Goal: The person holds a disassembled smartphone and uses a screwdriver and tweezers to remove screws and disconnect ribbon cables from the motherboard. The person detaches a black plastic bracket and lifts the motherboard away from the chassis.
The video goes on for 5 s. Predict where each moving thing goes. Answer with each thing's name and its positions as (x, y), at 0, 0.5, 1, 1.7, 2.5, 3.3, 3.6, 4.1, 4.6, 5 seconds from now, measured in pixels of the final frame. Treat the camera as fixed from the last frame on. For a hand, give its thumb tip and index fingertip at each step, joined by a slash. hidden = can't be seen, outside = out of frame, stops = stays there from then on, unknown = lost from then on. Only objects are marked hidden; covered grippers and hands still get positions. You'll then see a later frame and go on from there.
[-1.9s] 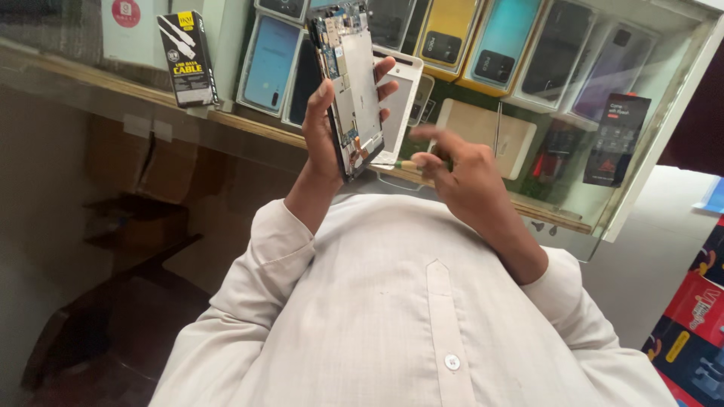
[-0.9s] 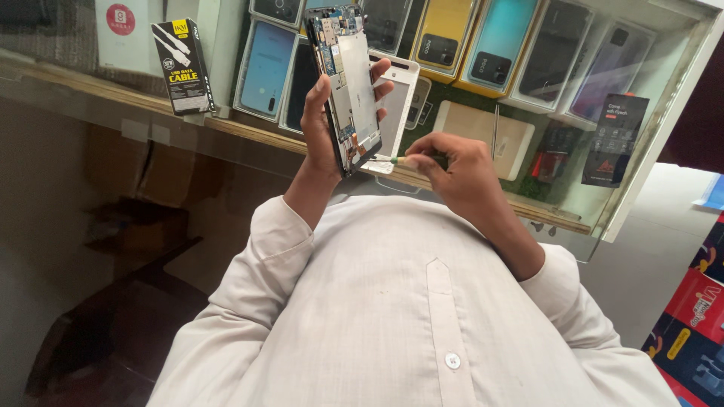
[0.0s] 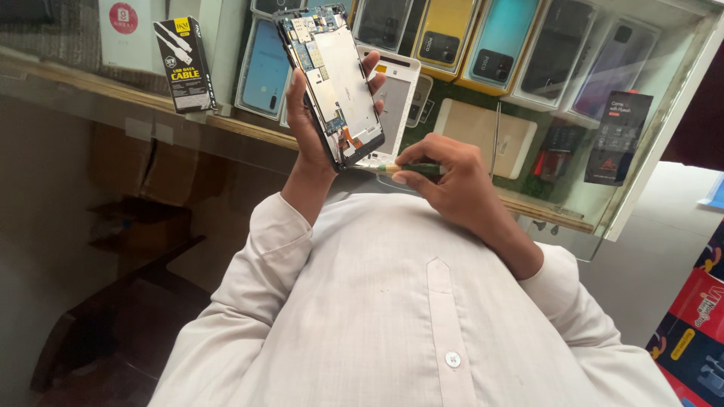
disassembled smartphone: (330, 86) (334, 97) (344, 119) (332, 119) (331, 102) (340, 84) (337, 77) (330, 80) (302, 83) (307, 85)
green-handled screwdriver: (400, 168) (394, 182) (397, 205) (384, 205) (385, 185) (400, 169) (409, 162) (435, 130) (449, 125) (449, 123)
black plastic bracket: (363, 150) (364, 162) (364, 181) (355, 183) (354, 166) (362, 149) (360, 144) (363, 146) (350, 145) (357, 147)
left hand: (291, 72)/(344, 39) (301, 85)/(350, 56) (325, 114)/(360, 83) (306, 108)/(352, 80) (306, 90)/(347, 63) (320, 66)/(355, 37) (318, 61)/(349, 29) (300, 74)/(342, 38) (257, 75)/(312, 33) (256, 79)/(320, 35)
right hand: (397, 177)/(404, 163) (390, 190)/(395, 178) (384, 214)/(399, 202) (380, 207)/(379, 184) (381, 192)/(381, 165) (397, 169)/(403, 163) (406, 172)/(415, 158) (434, 132)/(441, 129) (442, 130)/(449, 120) (445, 129)/(452, 118)

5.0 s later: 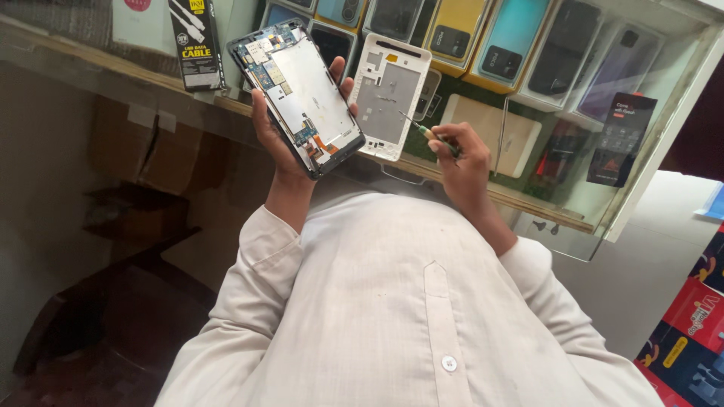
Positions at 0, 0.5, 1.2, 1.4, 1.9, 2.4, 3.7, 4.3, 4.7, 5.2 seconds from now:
disassembled smartphone: (297, 96) (308, 96) (309, 95) (310, 96) (322, 100) (322, 99) (324, 97) (327, 102) (324, 102) (322, 106)
green-handled screwdriver: (430, 135) (405, 163) (404, 164) (403, 163) (401, 166) (400, 165) (395, 158) (394, 166) stops
black plastic bracket: (343, 155) (356, 158) (356, 157) (356, 158) (358, 164) (355, 164) (351, 161) (351, 164) stops
left hand: (250, 90)/(311, 51) (257, 91)/(323, 53) (260, 91)/(326, 53) (261, 93)/(326, 53) (287, 104)/(336, 58) (294, 104)/(337, 56) (298, 98)/(340, 54) (306, 104)/(344, 63) (301, 102)/(340, 64) (299, 106)/(338, 69)
right hand: (426, 140)/(433, 131) (406, 171)/(408, 158) (406, 171)/(407, 158) (405, 170)/(406, 158) (391, 171)/(405, 162) (386, 170)/(402, 162) (398, 161)/(396, 149) (400, 164)/(398, 155) (392, 169)/(396, 151) (388, 169)/(391, 159)

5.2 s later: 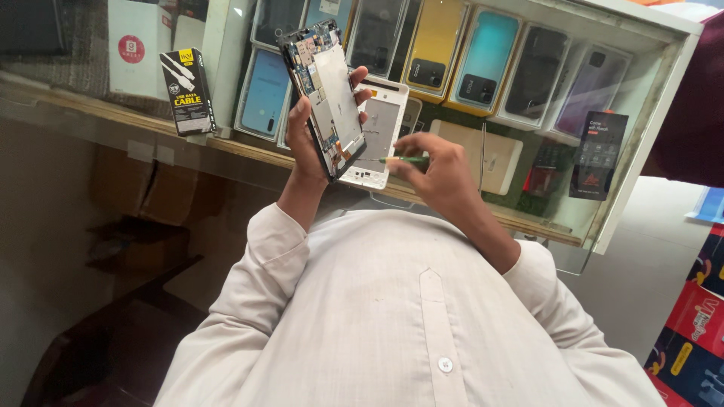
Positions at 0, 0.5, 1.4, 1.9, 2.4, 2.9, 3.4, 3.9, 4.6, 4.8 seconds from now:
disassembled smartphone: (325, 99) (318, 103) (318, 97) (323, 98) (324, 95) (325, 93) (320, 85) (324, 85) stops
green-handled screwdriver: (396, 161) (403, 156) (405, 145) (400, 142) (403, 139) (403, 135) (402, 128) stops
black plastic bracket: (351, 161) (347, 161) (348, 158) (349, 155) (349, 153) (349, 147) (347, 139) stops
left hand: (302, 97)/(340, 63) (287, 96)/(329, 62) (290, 98)/(333, 56) (297, 95)/(338, 54) (292, 88)/(336, 50) (296, 82)/(337, 44) (285, 73)/(328, 35) (292, 72)/(337, 36) stops
right hand: (392, 162)/(395, 152) (400, 164)/(405, 150) (398, 146)/(401, 139) (391, 143)/(406, 142) (391, 139)/(406, 137) (391, 138)/(402, 130) (392, 131)/(405, 128) (401, 126)/(404, 113) (396, 131)/(404, 107) (401, 127)/(400, 112)

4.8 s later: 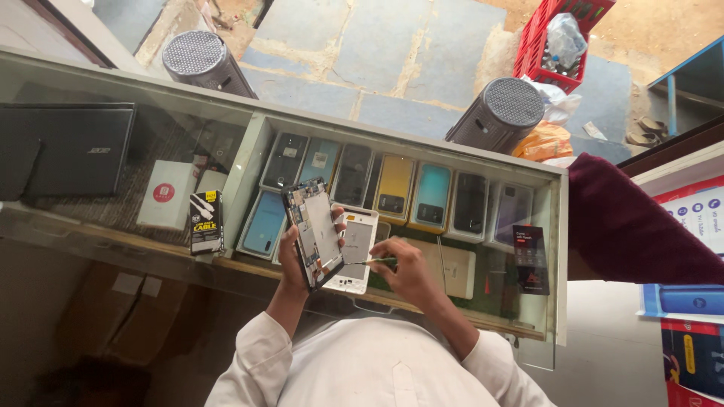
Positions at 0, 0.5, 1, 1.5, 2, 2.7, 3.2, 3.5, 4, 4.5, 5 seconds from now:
green-handled screwdriver: (376, 261) (373, 261) (373, 262) (373, 263) (374, 262) (374, 267) (377, 265) (383, 265) (386, 262) (395, 264) (389, 272)
left hand: (290, 222)/(324, 199) (293, 221)/(323, 196) (292, 221)/(324, 196) (292, 220)/(324, 197) (290, 219)/(322, 195) (288, 223)/(321, 198) (287, 217)/(313, 204) (302, 216)/(294, 209) (314, 209)/(275, 227) (321, 215)/(281, 227) (325, 223)/(322, 218)
right hand: (373, 263)/(372, 251) (374, 265)/(372, 254) (373, 263)/(373, 253) (370, 267)/(371, 253) (371, 269)/(373, 256) (369, 267)/(371, 257) (376, 271)/(378, 260) (381, 269)/(384, 260) (385, 262)/(383, 252) (389, 268)/(390, 254) (368, 278)/(364, 251)

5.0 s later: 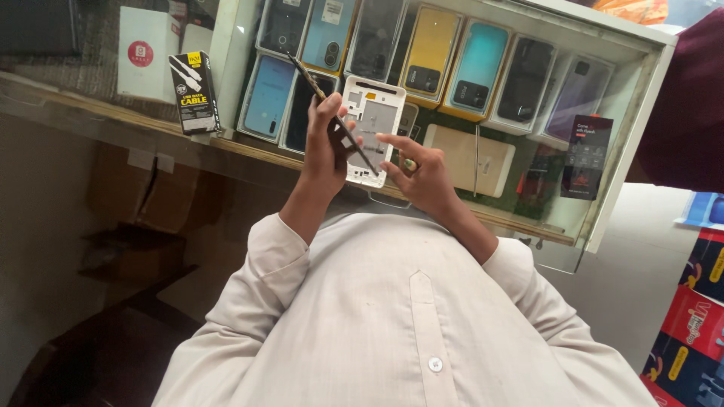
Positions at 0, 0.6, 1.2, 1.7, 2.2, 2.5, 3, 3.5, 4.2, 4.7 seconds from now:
disassembled smartphone: (331, 114) (330, 117) (337, 121) (356, 120) (382, 127) (395, 130) (392, 136) (394, 138) (342, 115) (348, 115)
green-handled screwdriver: (406, 163) (424, 155) (459, 135) (462, 128) (471, 126) stops
metal tweezers: (476, 159) (476, 159) (476, 159) (476, 159) (476, 159) (476, 159) (476, 159) (489, 132) (538, 133) (515, 135)
black plastic bracket: hidden (378, 155) (387, 166) (405, 170) (420, 175) (419, 187) (419, 193) (409, 202) (378, 160) (385, 160)
left hand: (331, 98)/(330, 91) (287, 106)/(350, 69) (282, 111)/(367, 72) (303, 111)/(392, 75) (336, 110)/(415, 89) (343, 102)/(425, 92) (335, 100)/(428, 100) (339, 90)/(436, 102) (282, 84)/(370, 77) (286, 85)/(371, 76)
right hand: (381, 167)/(379, 136) (397, 156)/(401, 138) (452, 137)/(460, 121) (455, 134)/(465, 117) (462, 135)/(464, 132) (437, 154)/(439, 147) (504, 140)/(508, 133) (485, 139)/(495, 135) (545, 122)/(550, 108) (516, 134)/(521, 115)

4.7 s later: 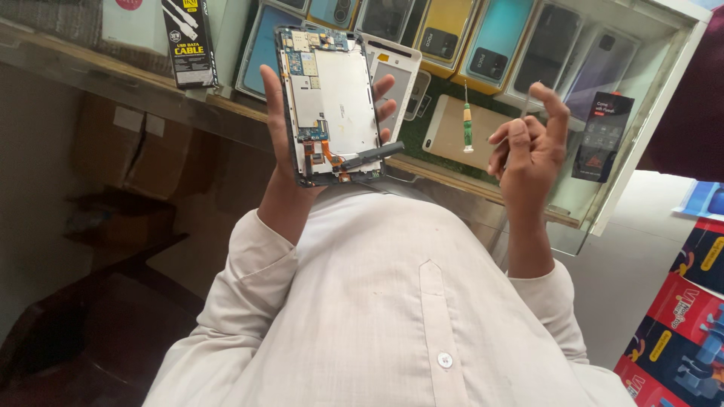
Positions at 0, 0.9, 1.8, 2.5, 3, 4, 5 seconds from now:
disassembled smartphone: (329, 105) (316, 98) (329, 92) (327, 91) (325, 90) (336, 79) (349, 105)
metal tweezers: (518, 127) (426, 111) (406, 109) (401, 110) (397, 107) (495, 101) (470, 203)
black plastic bracket: (372, 155) (369, 126) (379, 101) (376, 107) (378, 110) (387, 112) (401, 129)
left hand: (256, 70)/(355, 59) (274, 69)/(318, 82) (308, 56)/(342, 83) (311, 62)/(317, 75) (307, 61)/(310, 74) (285, 65)/(368, 35) (295, 94)/(387, 41)
right hand: (519, 124)/(525, 102) (404, 140)/(406, 113) (388, 129)/(391, 126) (386, 131)/(386, 136) (384, 129)/(385, 136) (505, 97)/(502, 71) (410, 187)/(407, 165)

